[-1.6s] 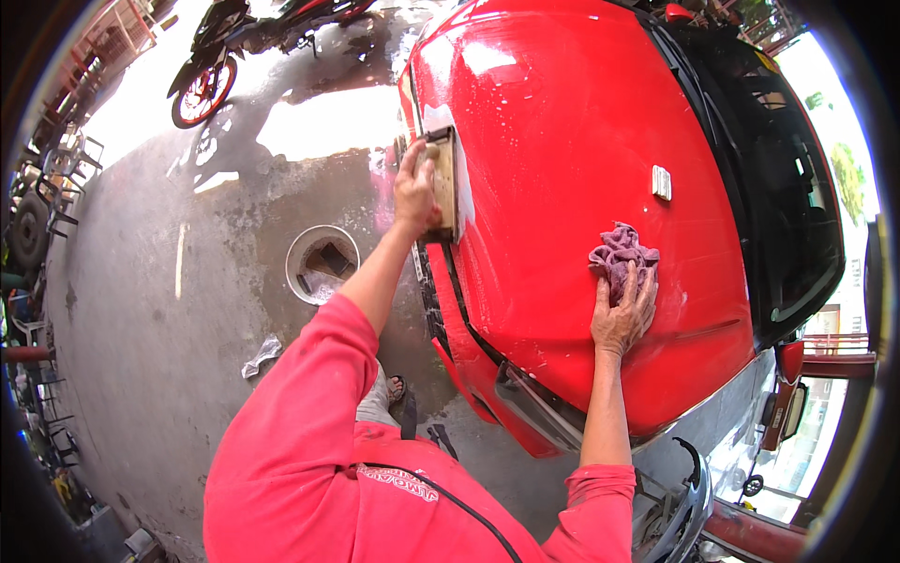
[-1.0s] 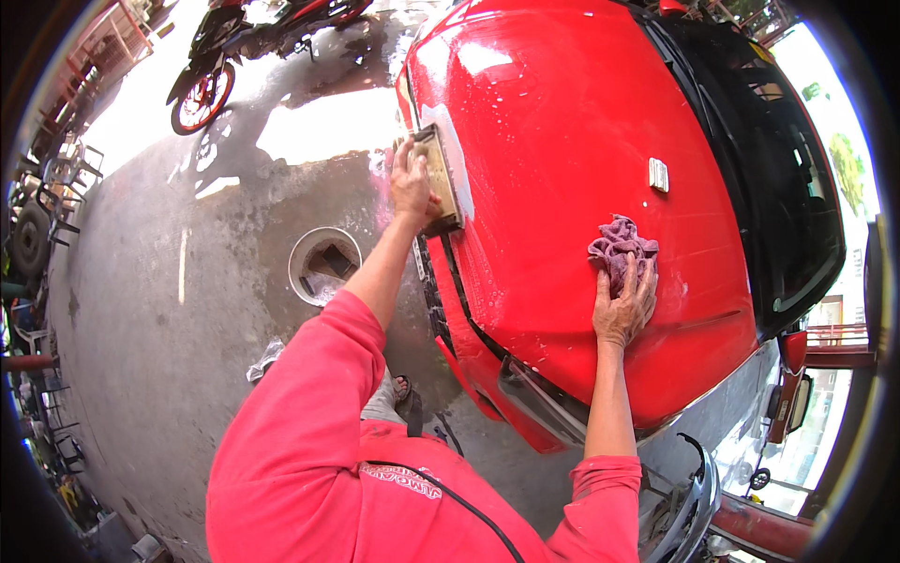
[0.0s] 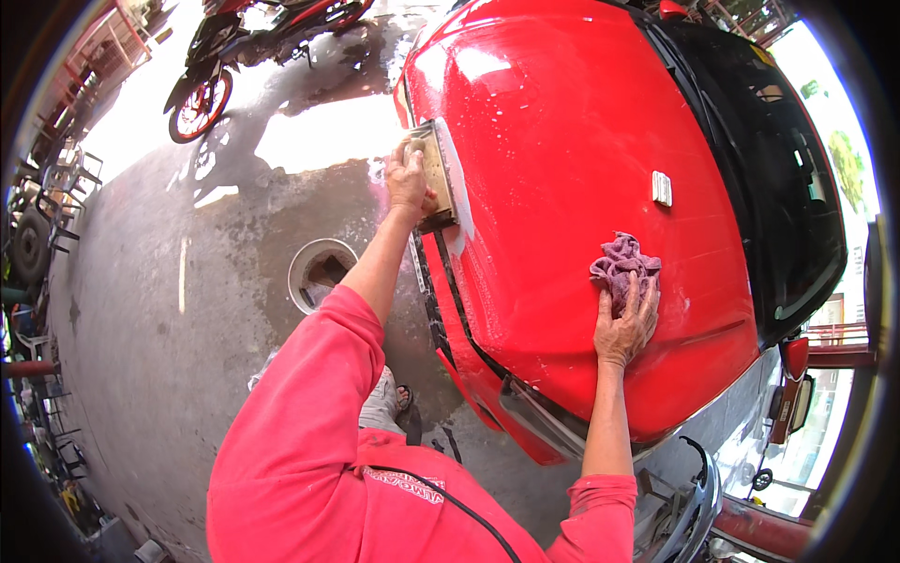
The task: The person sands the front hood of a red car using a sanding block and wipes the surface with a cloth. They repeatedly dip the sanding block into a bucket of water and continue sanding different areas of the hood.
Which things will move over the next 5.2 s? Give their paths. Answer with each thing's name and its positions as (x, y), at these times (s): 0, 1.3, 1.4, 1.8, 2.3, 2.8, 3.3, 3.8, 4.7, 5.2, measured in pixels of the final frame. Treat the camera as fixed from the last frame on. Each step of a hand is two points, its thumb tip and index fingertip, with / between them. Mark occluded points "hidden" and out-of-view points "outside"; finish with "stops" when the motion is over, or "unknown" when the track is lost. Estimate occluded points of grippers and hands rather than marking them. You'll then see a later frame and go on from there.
tan sanding block with handle: (433, 177) (473, 155) (441, 113) (466, 151) (429, 145) (430, 166) (448, 230) (478, 277) (439, 208) (438, 206)
left hand: (423, 161)/(416, 146) (468, 141)/(467, 120) (427, 94)/(422, 81) (461, 136)/(459, 112) (421, 122)/(415, 108) (417, 147)/(406, 128) (435, 202)/(421, 177) (465, 255)/(449, 227) (428, 189)/(424, 172) (426, 186)/(417, 170)
right hand: (606, 295)/(636, 274) (615, 320)/(646, 304) (613, 314)/(643, 297) (613, 318)/(644, 301) (610, 320)/(642, 304) (610, 318)/(643, 300) (607, 318)/(637, 285) (608, 305)/(633, 275) stops

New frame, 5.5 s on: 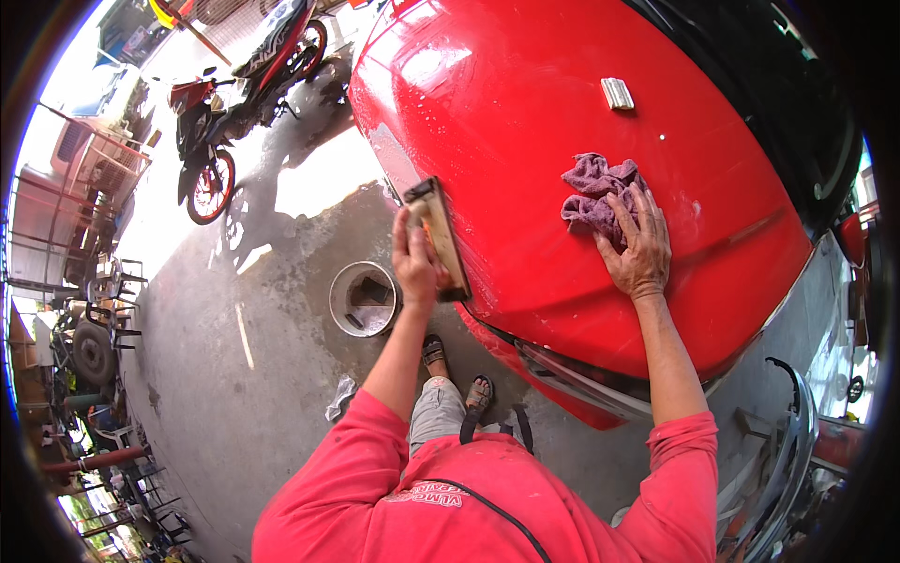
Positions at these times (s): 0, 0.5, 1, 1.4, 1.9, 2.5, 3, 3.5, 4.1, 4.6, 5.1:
tan sanding block with handle: (437, 241) (453, 261) (472, 253) (480, 247) (427, 182) (419, 161) (411, 147) (400, 145) (409, 154) (419, 182) (442, 224)
left hand: (411, 229)/(403, 208) (429, 248)/(420, 224) (449, 244)/(436, 219) (457, 228)/(444, 202) (410, 169)/(399, 152) (403, 145)/(394, 128) (394, 131)/(388, 117) (385, 131)/(382, 118) (395, 141)/(388, 123) (402, 170)/(395, 152) (417, 206)/(406, 186)
right hand: (599, 235)/(609, 193) (602, 233)/(612, 194) (610, 232)/(621, 194) (611, 230)/(621, 193) (619, 233)/(643, 201) (625, 248)/(657, 222) (623, 249)/(653, 222) (624, 249)/(654, 223) (626, 249)/(657, 224) (628, 254)/(659, 224) (649, 228)/(668, 194)

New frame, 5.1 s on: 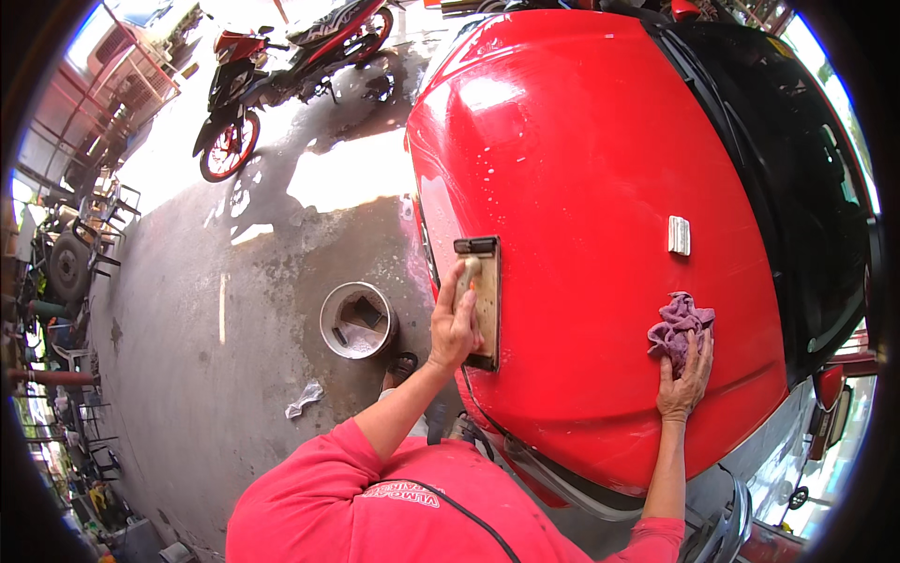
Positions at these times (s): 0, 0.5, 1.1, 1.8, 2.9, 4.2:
tan sanding block with handle: (478, 301) (482, 349) (472, 375) (442, 253) (451, 219) (286, 552)
left hand: (459, 275)/(451, 247) (462, 324)/(451, 295) (457, 362)/(448, 333) (429, 238)/(417, 220) (448, 199)/(438, 176) (273, 560)/(279, 553)
right hand: (666, 355)/(694, 330) (661, 346)/(690, 321) (665, 344)/(692, 320) (669, 330)/(691, 306) (678, 341)/(700, 315) (400, 416)/(410, 393)

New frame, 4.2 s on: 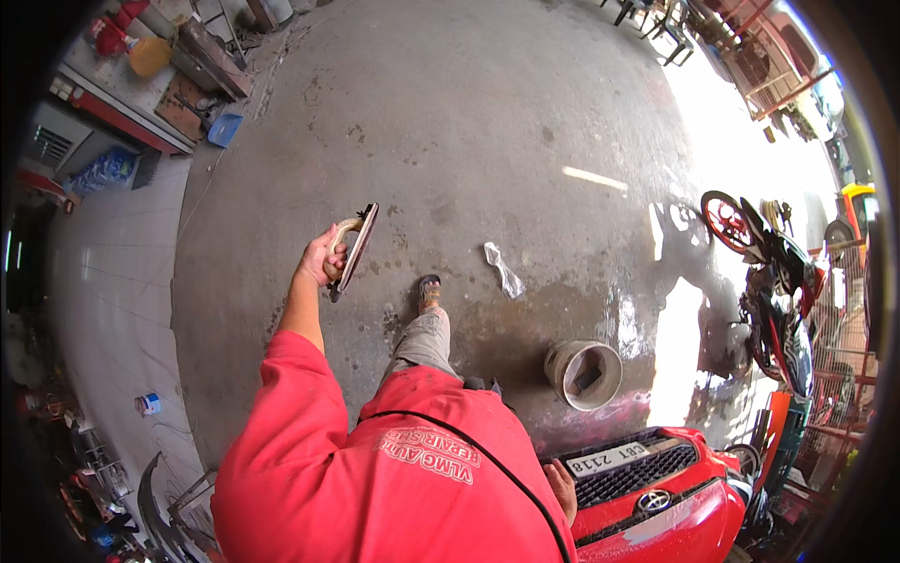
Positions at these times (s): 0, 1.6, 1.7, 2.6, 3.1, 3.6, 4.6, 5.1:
tan sanding block with handle: (352, 251) (340, 35) (344, 30) outside outside outside outside outside
left hand: (336, 224)/(347, 234) (344, 29)/(336, 34) (346, 25)/(339, 29) outside outside outside outside outside
right hand: (553, 470)/(558, 464) outside outside outside outside outside outside outside

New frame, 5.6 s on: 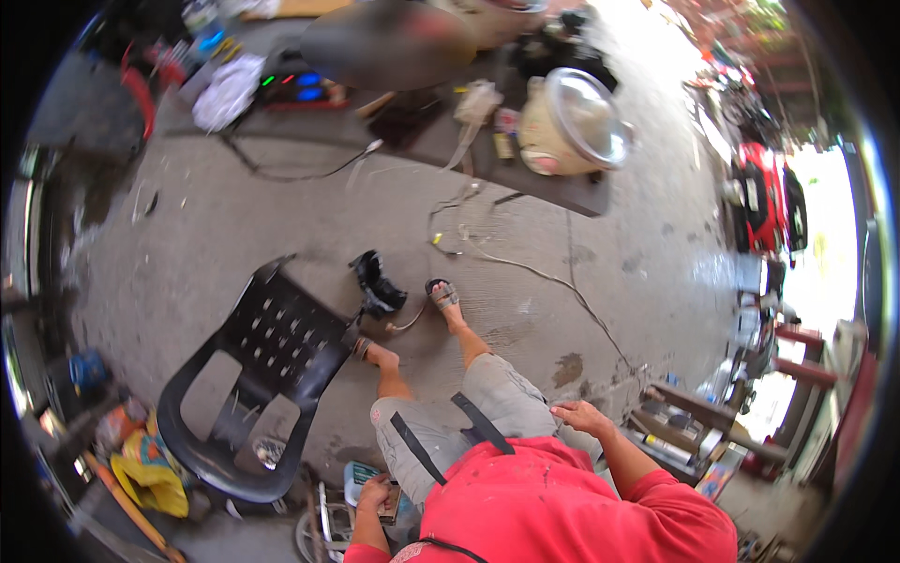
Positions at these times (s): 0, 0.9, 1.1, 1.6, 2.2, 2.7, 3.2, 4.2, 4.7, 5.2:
tan sanding block with handle: (388, 498) (482, 312) (541, 272) (630, 224) (669, 238) (700, 222) (747, 213) (734, 210) (746, 204) (745, 198)
left hand: (389, 487)/(387, 475) (499, 311)/(495, 292) (555, 271)/(553, 257) (639, 231)/(634, 224) (674, 239)/(669, 230) (704, 227)/(698, 216) (750, 209)/(748, 207) (735, 209)/(732, 206) (747, 202)/(744, 198) (746, 198)/(743, 194)
right hand: (549, 414)/(552, 410) (604, 402)/(595, 402) (597, 409)/(586, 410) (641, 386)/(626, 387) (704, 335)/(695, 339) (713, 318)/(705, 321) (720, 314)/(714, 315) (749, 284)/(743, 289) (768, 263)/(767, 268) (784, 227)/(787, 229)

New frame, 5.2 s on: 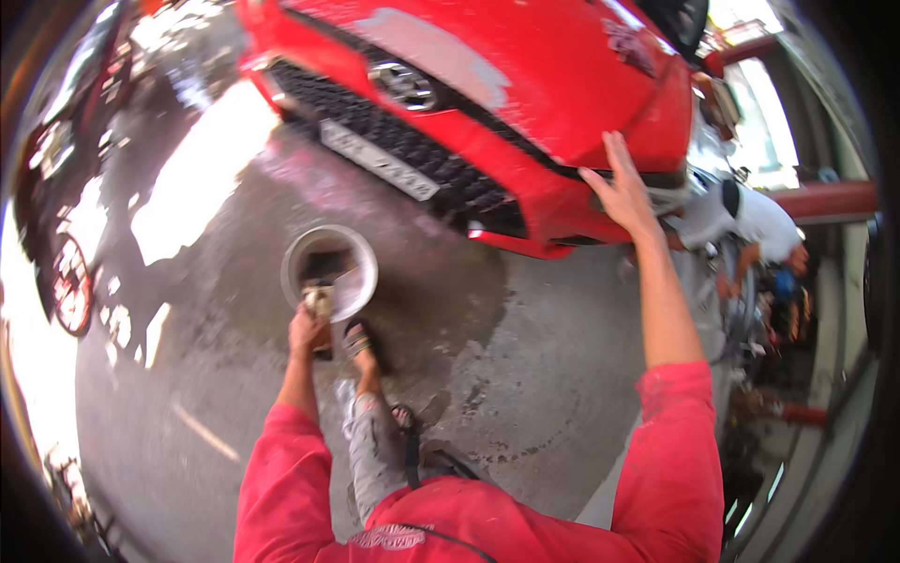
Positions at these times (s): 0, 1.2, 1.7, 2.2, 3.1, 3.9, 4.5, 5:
tan sanding block with handle: (321, 318) (309, 275) (351, 62) (329, 45) (403, 93) (339, 26) (331, 25) (328, 25)
left hand: (322, 313)/(309, 305) (297, 265)/(302, 267) (339, 51)/(300, 44) (323, 19)/(289, 14) (386, 52)/(352, 44) (338, 11)/(315, 4) (316, 9)/(287, 5) (304, 10)/(280, 9)
right hand: (581, 171)/(606, 133) (546, 124)/(591, 91) (533, 117)/(560, 76) (569, 61)/(589, 53) unknown

